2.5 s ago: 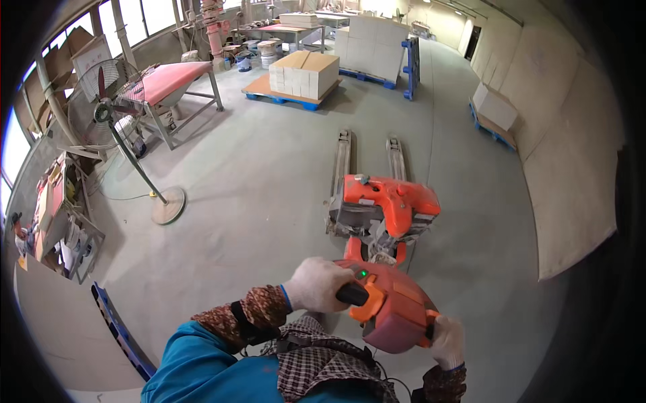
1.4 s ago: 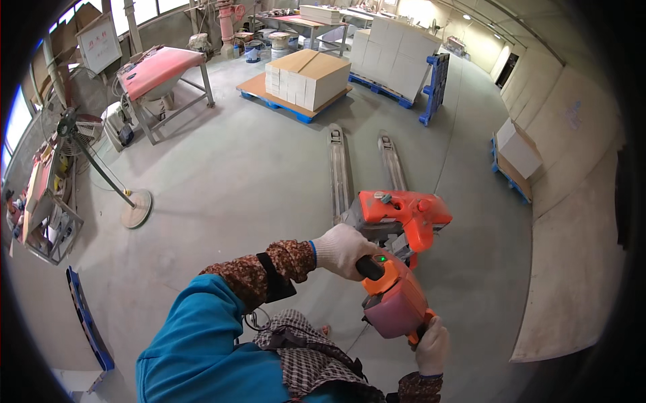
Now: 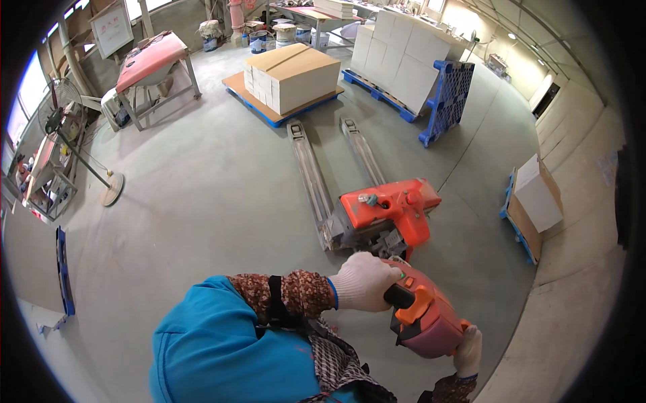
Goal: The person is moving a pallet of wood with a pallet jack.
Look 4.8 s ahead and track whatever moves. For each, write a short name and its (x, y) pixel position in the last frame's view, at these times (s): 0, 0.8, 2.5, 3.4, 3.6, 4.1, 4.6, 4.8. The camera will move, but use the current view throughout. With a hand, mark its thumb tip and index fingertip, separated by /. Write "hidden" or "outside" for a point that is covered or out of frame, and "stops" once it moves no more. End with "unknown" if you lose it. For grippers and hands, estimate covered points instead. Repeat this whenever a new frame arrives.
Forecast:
orange electric pallet jack: (382, 222) (462, 187) (413, 150) (397, 124) (401, 128) (399, 126) stops
left hand: (384, 301)/(385, 285) (441, 234)/(442, 226) (435, 201)/(427, 197) (393, 175)/(390, 171) (398, 181)/(394, 176) (402, 171)/(396, 167) stops
right hand: (476, 324)/(448, 330) (496, 230)/(483, 245) (471, 172)/(470, 185) (434, 152)/(429, 150) (438, 156)/(433, 154) (437, 148)/(433, 146) (442, 136)/(444, 148) (440, 148)/(437, 145)

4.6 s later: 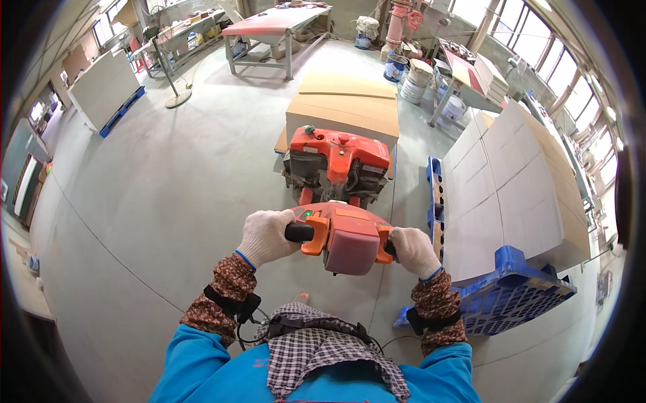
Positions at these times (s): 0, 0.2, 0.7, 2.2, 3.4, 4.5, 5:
orange electric pallet jack: (337, 173) (339, 173) (338, 167) (338, 163) (421, 168) (365, 159) (253, 307)
blue pallet with strapped stack of wood boards: (341, 111) (341, 111) (341, 111) (342, 109) (438, 111) (374, 95) (271, 179)
left hand: (299, 237)/(292, 226) (302, 238)/(294, 227) (301, 240)/(290, 230) (285, 250)/(275, 238) (317, 336)/(314, 339) (360, 377)/(359, 377) outside
right hand: (394, 230)/(397, 248) (390, 244)/(390, 238) (384, 249)/(386, 245) (356, 260)/(364, 235) (426, 228)/(428, 226) (385, 193)/(386, 191) (260, 340)/(263, 335)

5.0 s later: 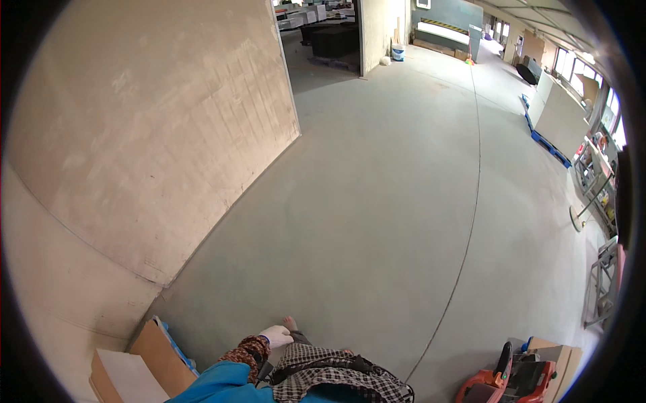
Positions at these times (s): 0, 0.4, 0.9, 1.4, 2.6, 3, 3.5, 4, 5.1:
orange electric pallet jack: (513, 381) (423, 294) (362, 131) (318, 139) (453, 266) (449, 288) (446, 293) (437, 309) (437, 306)
blue pallet with strapped stack of wood boards: (555, 365) (479, 282) (386, 112) (331, 126) (506, 270) (497, 298) (495, 305) (482, 328) (476, 333)
left hand: (292, 341)/(288, 337) (226, 234)/(224, 238) (249, 148)/(249, 153) (212, 141)/(211, 147) (376, 157)/(379, 159) (417, 186)/(424, 191) (443, 204)/(452, 211) (448, 222)/(463, 230) (444, 229)/(450, 232)
right hand: (467, 382)/(471, 383) (375, 264)/(383, 269) (338, 139)/(346, 144) (302, 139)/(310, 147) (399, 225)/(397, 237) (404, 230)/(398, 244) (407, 232)/(402, 247) (410, 235)/(404, 248) (404, 224)/(395, 238)

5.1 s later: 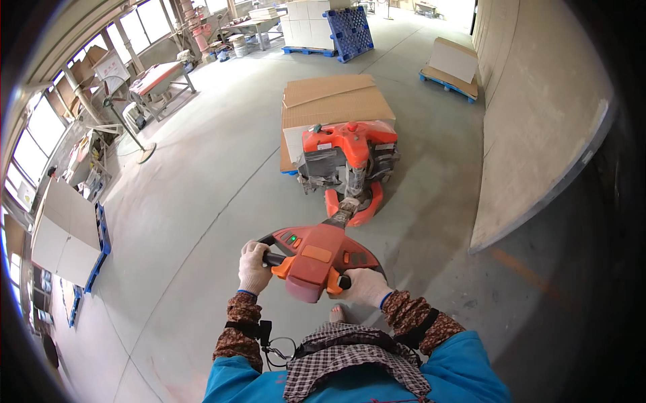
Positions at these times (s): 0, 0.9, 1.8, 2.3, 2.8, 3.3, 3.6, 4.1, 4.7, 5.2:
orange electric pallet jack: (348, 171) (365, 150) (364, 180) (340, 183) (300, 161) (307, 157) (320, 143) (297, 152) (300, 138) (281, 130)
blue pallet with strapped stack of wood boards: (333, 109) (370, 94) (378, 116) (352, 116) (309, 92) (312, 93) (323, 86) (310, 87) (318, 84) (306, 80)
left hand: (270, 263)/(267, 251) (253, 252)/(253, 253) (256, 297)/(256, 293) (247, 310)/(243, 303) (231, 294)/(223, 293) (287, 279)/(277, 276) (347, 251)/(336, 250) (339, 262)/(328, 260) (359, 210)/(335, 208) (320, 203)/(299, 201)
right hand: (330, 296)/(346, 286) (343, 283)/(353, 276) (363, 303)/(365, 290) (360, 302)/(359, 290) (326, 290)/(342, 275) (356, 228)/(354, 224) (382, 176)/(391, 186) (355, 164)/(363, 174) (354, 130)/(362, 142) (324, 124)/(338, 138)

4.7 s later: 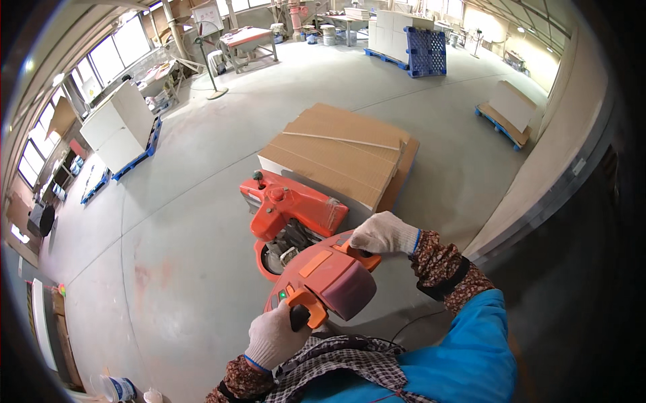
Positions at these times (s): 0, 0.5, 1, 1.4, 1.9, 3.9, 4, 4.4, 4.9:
orange electric pallet jack: (289, 222) (275, 201) (238, 142) (240, 141) (208, 114) (224, 61) (225, 61) (237, 63) (242, 59)
blue pallet with strapped stack of wood boards: (339, 159) (328, 146) (280, 107) (284, 105) (241, 80) (239, 44) (240, 44) (251, 47) (256, 44)
left hand: (309, 326)/(291, 309) (275, 301)/(259, 286) (204, 221)/(198, 210) (194, 217)/(196, 206) (172, 164)/(173, 156) (202, 74)/(207, 72) (203, 74)/(208, 72) (215, 76)/(219, 73) (222, 70)/(226, 69)
right hand: (350, 241)/(363, 245) (320, 218)/(338, 230) (247, 160)/(273, 178) (248, 161)/(273, 178) (220, 123)/(241, 149) (204, 72)/(206, 87) (205, 72)/(207, 87) (212, 75)/(214, 87) (210, 70)/(213, 82)

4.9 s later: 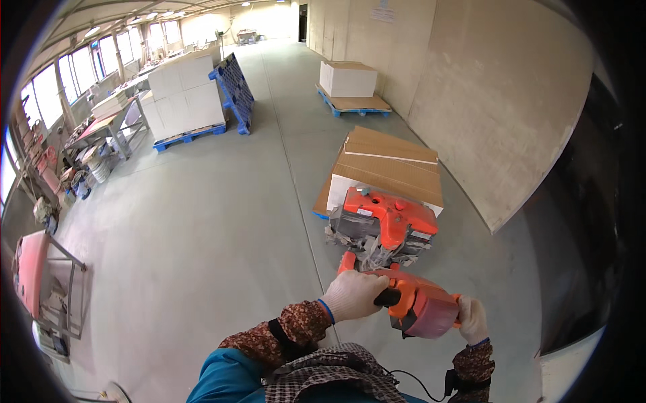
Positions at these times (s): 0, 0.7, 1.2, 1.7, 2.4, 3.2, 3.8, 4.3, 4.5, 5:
orange electric pallet jack: (386, 232) (328, 236) (427, 117) (425, 112) (420, 106) (421, 110) (430, 113) (428, 113) (429, 114) (423, 112)
blue pallet with strapped stack of wood boards: (386, 171) (326, 175) (418, 95) (413, 93) (406, 88) (404, 92) (417, 95) (416, 94) (416, 96) (411, 94)
left hand: (376, 304)/(376, 291) (297, 292)/(301, 281) (419, 134)/(419, 131) (420, 124)/(421, 121) (405, 119)/(409, 116) (415, 129)/(415, 126) (421, 132)/(421, 128) (416, 133)/(415, 130) (417, 136)/(416, 133) (410, 135)/(410, 131)
right hand: (464, 296)/(446, 306) (382, 325)/(377, 342) (454, 143)/(455, 160) (450, 132)/(450, 146) (437, 121)/(437, 133) (443, 131)/(444, 142) (447, 144)/(448, 145) (441, 145)/(441, 148) stops

